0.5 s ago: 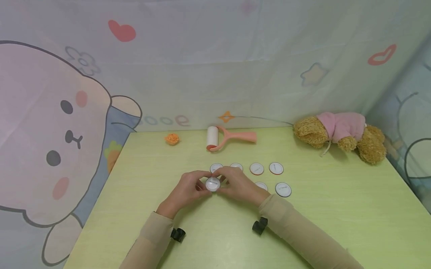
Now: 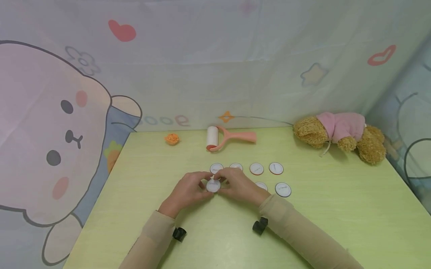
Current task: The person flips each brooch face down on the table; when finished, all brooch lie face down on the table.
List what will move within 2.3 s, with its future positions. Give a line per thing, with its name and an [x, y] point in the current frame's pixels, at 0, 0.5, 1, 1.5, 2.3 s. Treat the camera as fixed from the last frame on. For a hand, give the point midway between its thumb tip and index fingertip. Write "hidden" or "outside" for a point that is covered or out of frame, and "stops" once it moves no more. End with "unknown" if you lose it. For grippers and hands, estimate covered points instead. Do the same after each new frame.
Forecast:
right hand: [214, 183] [215, 184] [216, 184] [222, 182] [239, 179]

